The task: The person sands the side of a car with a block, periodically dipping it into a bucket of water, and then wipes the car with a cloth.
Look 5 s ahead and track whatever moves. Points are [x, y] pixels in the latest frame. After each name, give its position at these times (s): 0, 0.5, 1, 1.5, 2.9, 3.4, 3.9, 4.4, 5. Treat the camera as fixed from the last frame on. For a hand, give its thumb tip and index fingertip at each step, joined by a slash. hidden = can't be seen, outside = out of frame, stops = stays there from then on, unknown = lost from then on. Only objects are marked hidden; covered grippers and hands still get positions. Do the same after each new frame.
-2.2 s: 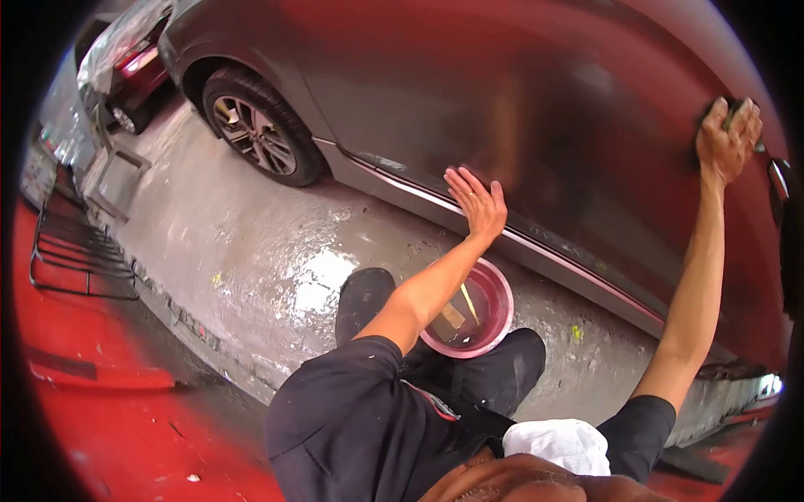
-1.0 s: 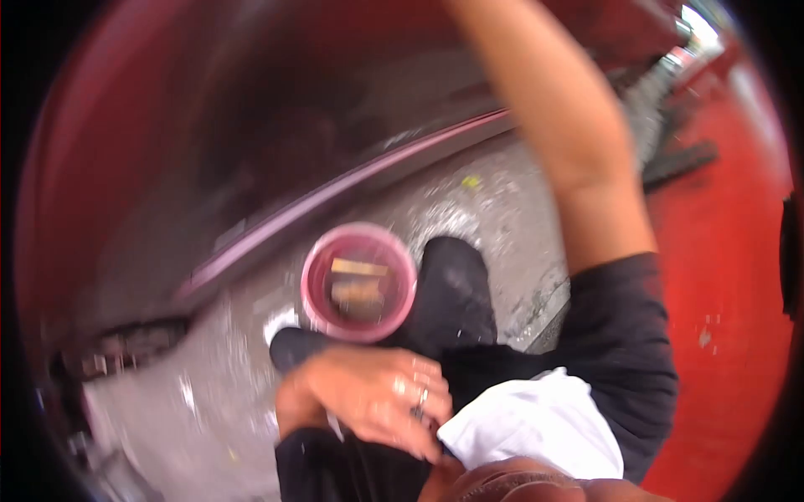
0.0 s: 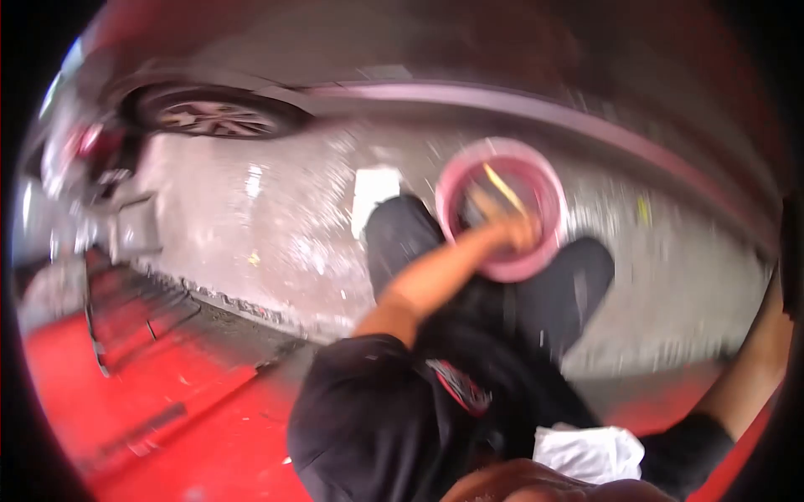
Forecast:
pink cloth: hidden hidden [515, 189] [516, 189] [505, 207] [506, 203] [514, 205] [520, 189] [80, 259]

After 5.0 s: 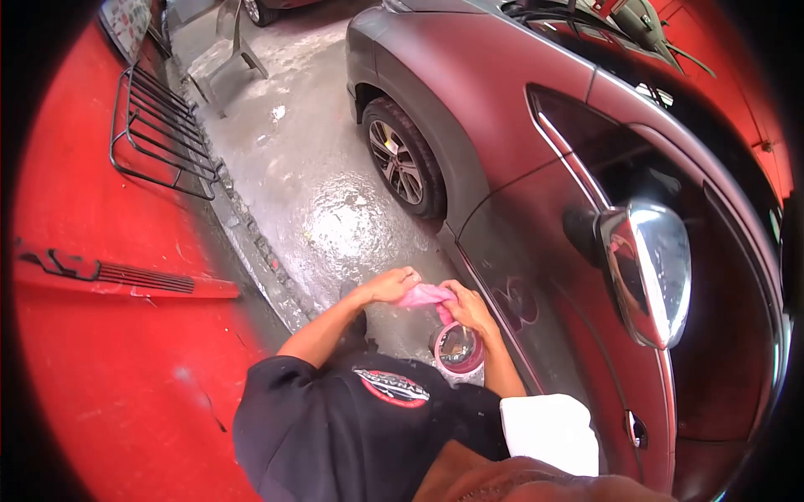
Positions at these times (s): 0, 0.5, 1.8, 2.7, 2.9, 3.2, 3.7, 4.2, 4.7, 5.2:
pink cloth: [428, 296] [540, 105] [539, 89] [313, 18] [311, 16] [309, 25] [303, 37] [312, 40] [352, 3] [422, 8]
left hand: [415, 274]/[415, 273] [346, 204]/[345, 207] [315, 158]/[314, 155] [307, 12]/[316, 17] [311, 11]/[317, 16] [320, 13]/[323, 17] [322, 33]/[323, 46] [327, 31]/[330, 41] outside outside
right hand: [446, 300]/[444, 289] [555, 121]/[553, 119] [519, 99]/[531, 85] [323, 19]/[322, 30] [316, 18]/[325, 20] [296, 26]/[310, 37] [303, 13]/[295, 32] [302, 32]/[300, 46] [360, 24]/[362, 38] [414, 6]/outside

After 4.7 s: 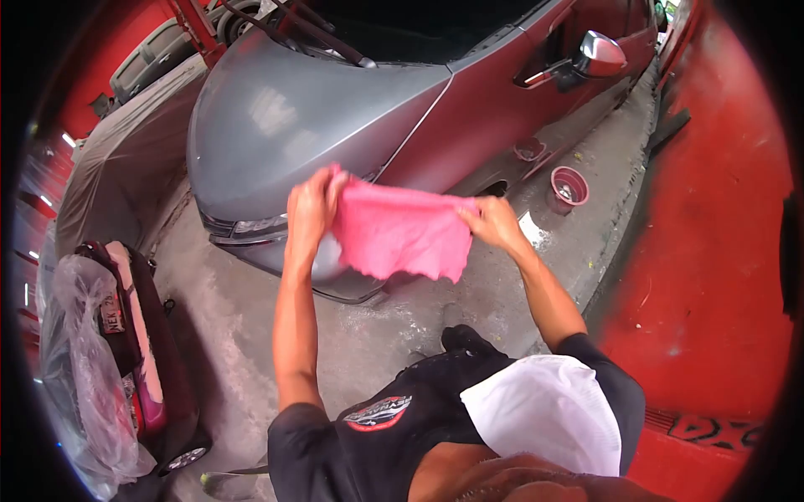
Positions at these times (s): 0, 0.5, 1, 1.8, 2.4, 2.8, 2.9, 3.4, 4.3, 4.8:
pink cloth: [401, 231] [382, 154] [507, 83] [389, 226] [532, 139] [459, 123] [420, 167] [494, 159] [521, 178] [511, 122]
left hand: [346, 172]/[337, 170] [316, 123]/[304, 117] [307, 156]/[303, 136] [361, 142]/[355, 108] [405, 124]/[409, 92] [406, 121]/[411, 89] [409, 122]/[412, 88] [465, 98]/[463, 60] [450, 100]/[438, 59] [462, 89]/[467, 64]
right hand: [457, 212]/[468, 213] [369, 166]/[355, 142] [523, 47]/[536, 39] [382, 234]/[398, 209] [538, 108]/[541, 109] [436, 133]/[455, 116] [398, 187]/[412, 155] [515, 148]/[521, 157] [532, 164]/[535, 162] [503, 121]/[512, 112]

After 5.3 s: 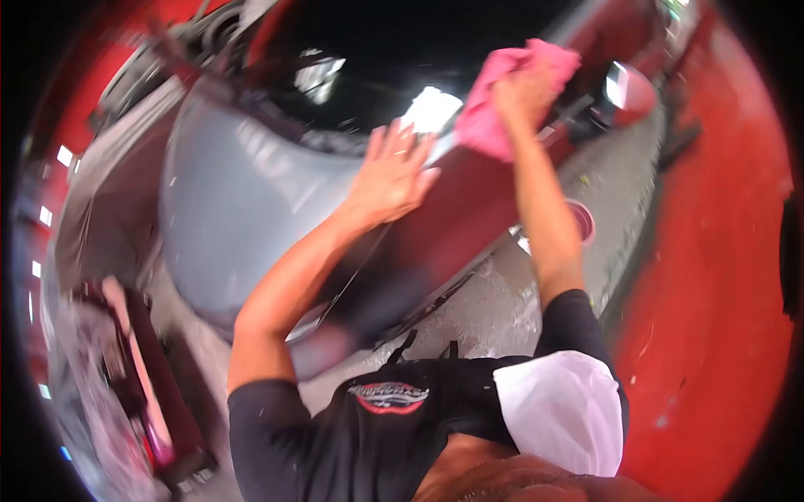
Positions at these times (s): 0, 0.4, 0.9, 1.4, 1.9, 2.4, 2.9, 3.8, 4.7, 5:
pink cloth: [513, 95] [471, 134] [446, 156] [454, 158] [457, 156] [471, 151] [486, 140] [472, 150] stops
white towel: [563, 412] [563, 412] outside outside outside [354, 468] stops
left hand: [432, 168]/[430, 130] [396, 246]/[400, 227] outside outside outside [287, 360]/[287, 351] [219, 300]/[204, 287] stops
right hand: [505, 76]/[531, 60] [453, 108]/[509, 107] [413, 121]/[451, 104] [431, 122]/[457, 108] [431, 120]/[459, 104] [457, 115]/[479, 97] [472, 106]/[495, 93] [458, 114]/[472, 96] [449, 113]/[470, 95] [450, 111]/[472, 94]

